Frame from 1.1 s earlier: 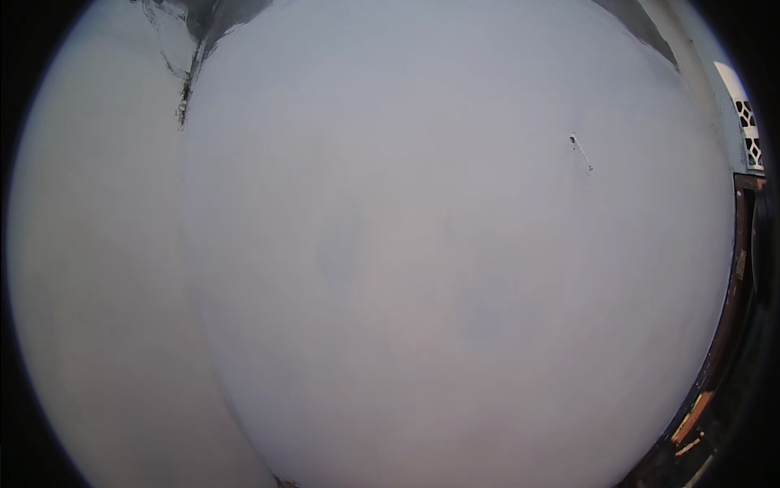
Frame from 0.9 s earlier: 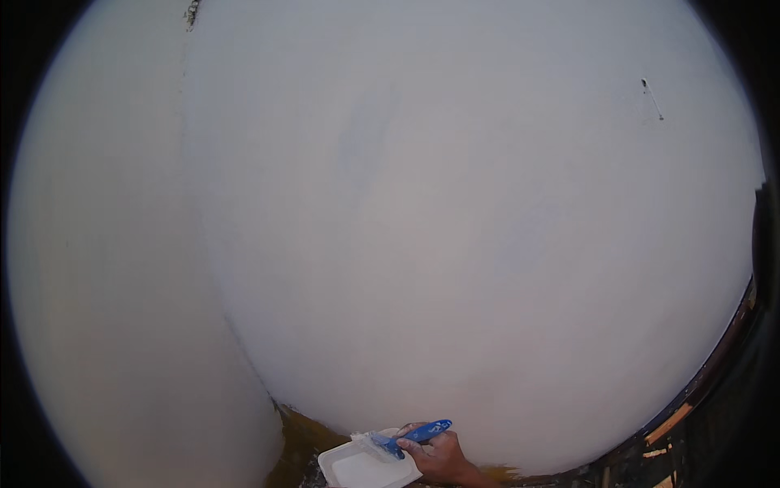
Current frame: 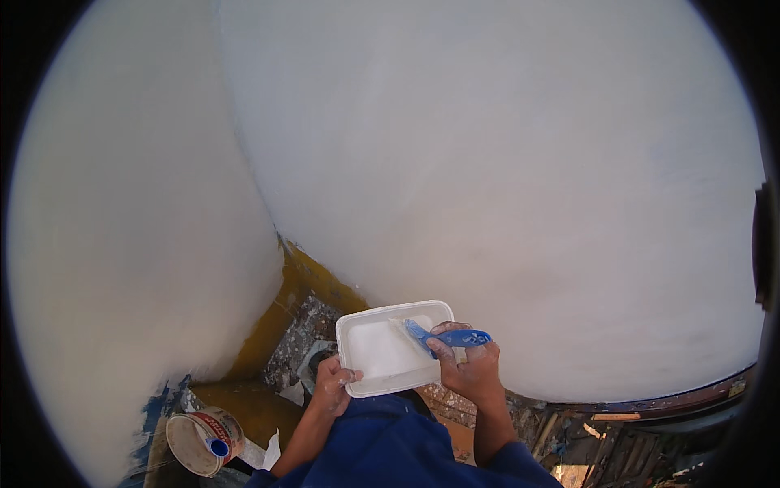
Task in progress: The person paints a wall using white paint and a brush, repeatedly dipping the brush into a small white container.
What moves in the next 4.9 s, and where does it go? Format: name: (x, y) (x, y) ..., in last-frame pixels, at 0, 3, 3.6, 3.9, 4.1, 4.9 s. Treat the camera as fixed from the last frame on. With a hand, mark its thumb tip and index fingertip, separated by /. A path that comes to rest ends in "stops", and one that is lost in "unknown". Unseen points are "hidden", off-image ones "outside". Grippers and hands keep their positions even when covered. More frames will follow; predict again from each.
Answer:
blue-handled paintbrush: (435, 339) hidden hidden hidden (593, 380) (507, 352)
small white plastic container: (392, 348) (390, 319) (400, 326) (401, 332) (405, 337) (430, 354)
left hand: (357, 376)/(366, 354) (344, 342)/(357, 320) (352, 347)/(363, 325) (354, 352)/(365, 334) (360, 355)/(375, 337) (384, 372)/(399, 352)

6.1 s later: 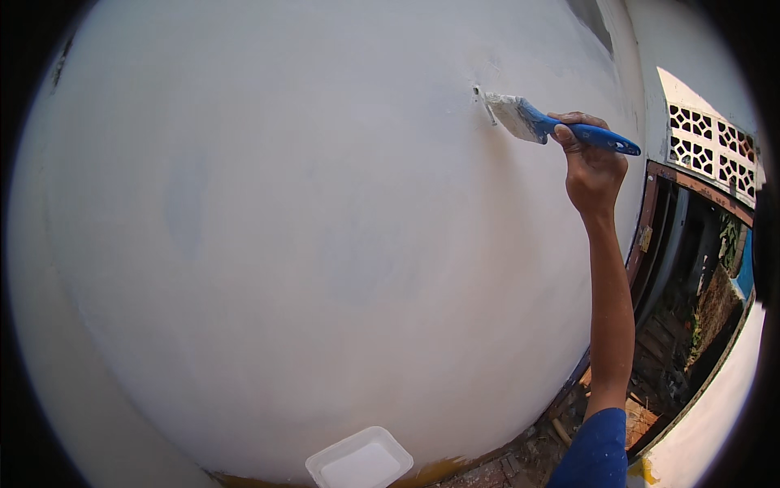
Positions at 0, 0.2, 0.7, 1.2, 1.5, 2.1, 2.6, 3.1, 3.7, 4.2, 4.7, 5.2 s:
blue-handled paintbrush: (556, 127) (568, 62) (555, 60) (541, 59) (575, 53) (574, 67) (532, 267) (474, 359) (482, 341) (525, 233) (553, 239) (450, 395)
small white plastic container: (360, 464) (360, 463) (362, 463) (370, 466) (371, 467) (365, 472) (360, 476) (355, 483) (350, 482) outside outside outside
left hand: outside/(339, 477) outside/(341, 475) outside/(341, 477) outside/(347, 479) outside/(350, 481) outside/(345, 487) outside/(339, 487) outside outside outside outside outside
right hand: (563, 122)/(563, 114) (565, 68)/(568, 61) (550, 64)/(551, 55) (539, 67)/(539, 58) (578, 52)/(574, 46) (574, 70)/(575, 64) (538, 274)/(545, 271) (487, 363)/(486, 360) (490, 345)/(491, 339) (531, 252)/(534, 246) (548, 259)/(552, 256) (456, 407)/(458, 398)

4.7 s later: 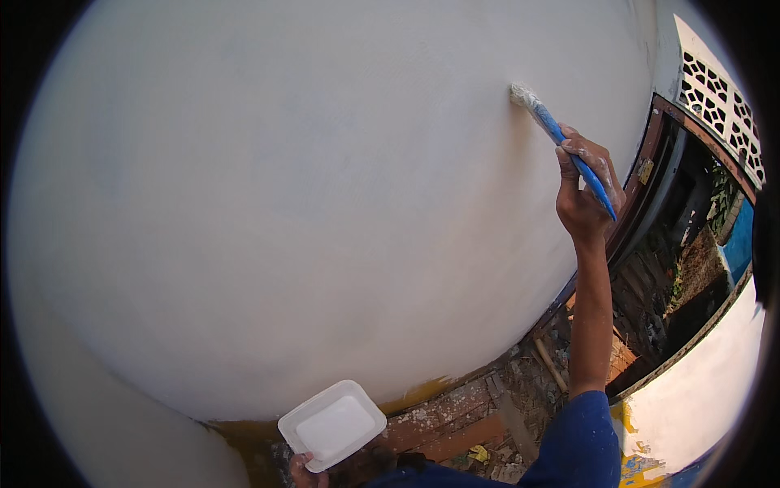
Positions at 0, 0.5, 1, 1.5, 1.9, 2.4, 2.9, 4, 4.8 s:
blue-handled paintbrush: (561, 140) (432, 321) (402, 379) (482, 286) (401, 406) (367, 414) (361, 414) (427, 343) (521, 233)
small white plastic container: (333, 426) (319, 434) (329, 435) (327, 441) (325, 446) (327, 442) (327, 445) (319, 439) (318, 438)
left hand: (304, 457)/(307, 437) (295, 463)/(294, 445) (305, 466)/(303, 442) unknown
right hand: (553, 165)/(560, 160) (438, 335)/(440, 326) (417, 397)/(405, 389) (474, 309)/(476, 306) (409, 417)/(404, 410) (369, 410)/(371, 404) (366, 401)/(366, 403) (437, 349)/(432, 345) (517, 246)/(522, 238)

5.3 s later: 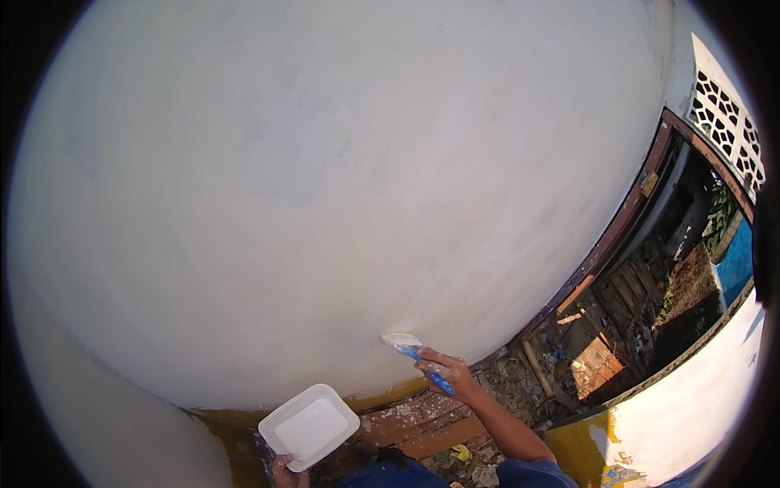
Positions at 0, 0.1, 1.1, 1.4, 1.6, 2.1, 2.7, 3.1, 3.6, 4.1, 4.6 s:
blue-handled paintbrush: (419, 359) (445, 330) (471, 290) (391, 390) (398, 396) (341, 417) (360, 353) (326, 258) (412, 182) (350, 335) (341, 353)
left hand: (288, 455)/(286, 439) (288, 454)/(285, 436) (291, 462)/(291, 437) (296, 461)/(297, 439) (301, 463)/(302, 443) (310, 465)/(309, 447) (302, 466)/(299, 442) (300, 467)/(294, 444) (301, 476)/(293, 454) (301, 476)/(288, 449) (296, 473)/(283, 447)
right hand: (431, 366)/(423, 363) (449, 341)/(446, 336) (468, 307)/(466, 306) (395, 396)/(398, 392) (391, 400)/(396, 394) (335, 415)/(338, 413) (384, 347)/(374, 345) (330, 294)/(319, 285) (401, 214)/(407, 202) (365, 348)/(354, 339) (351, 358)/(341, 356)

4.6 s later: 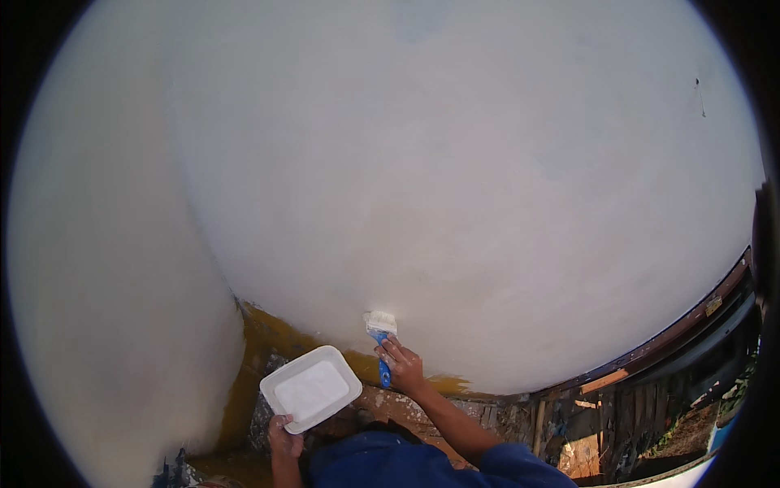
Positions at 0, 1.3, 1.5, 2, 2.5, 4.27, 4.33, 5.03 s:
blue-handled paintbrush: (383, 344) (389, 355) (448, 321) (375, 372) (366, 369) (400, 407) (406, 420) outside
small white plastic container: (311, 389) (295, 392) (290, 395) (300, 394) (311, 405) (451, 470) (457, 473) outside
left hand: (288, 421)/(290, 395) (277, 421)/(276, 398) (275, 424)/(274, 402) (279, 423)/(282, 401) (298, 434)/(299, 417) (474, 474)/(461, 473) (480, 475)/(467, 474) outside
right hand: (388, 352)/(382, 347) (392, 366)/(389, 358) (443, 330)/(441, 330) (376, 378)/(378, 374) (368, 370)/(370, 368) (398, 409)/(393, 405) (404, 420)/(399, 415) outside

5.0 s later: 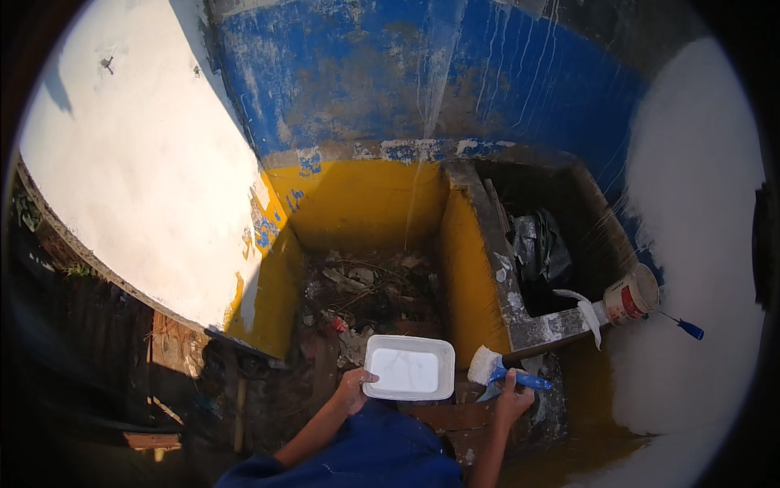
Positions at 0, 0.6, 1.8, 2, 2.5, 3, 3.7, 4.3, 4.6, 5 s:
blue-handled paintbrush: (507, 375) (469, 344) (313, 269) (270, 247) (248, 260) (244, 248) (240, 254) (254, 288) (207, 216) (262, 289)
small white plastic container: (408, 368) (419, 356) (284, 333) (249, 340) (218, 353) (220, 347) (220, 335) (229, 341) (226, 346) (228, 347)
left hand: (375, 376)/(385, 370) (387, 377)/(395, 361) (261, 358)/(270, 345) (225, 364)/(235, 351) (198, 376)/(206, 362) (203, 373)/(211, 358) (201, 360)/(209, 344) (210, 367)/(216, 351) stops
right hand: (515, 372)/(516, 371) (466, 346)/(476, 341) (322, 263)/(322, 261) (275, 244)/(276, 244) (246, 257)/(246, 257) (245, 246)/(246, 247) (238, 251)/(239, 250) (250, 283)/(251, 282) (209, 219)/(212, 218) (265, 285)/(267, 284)

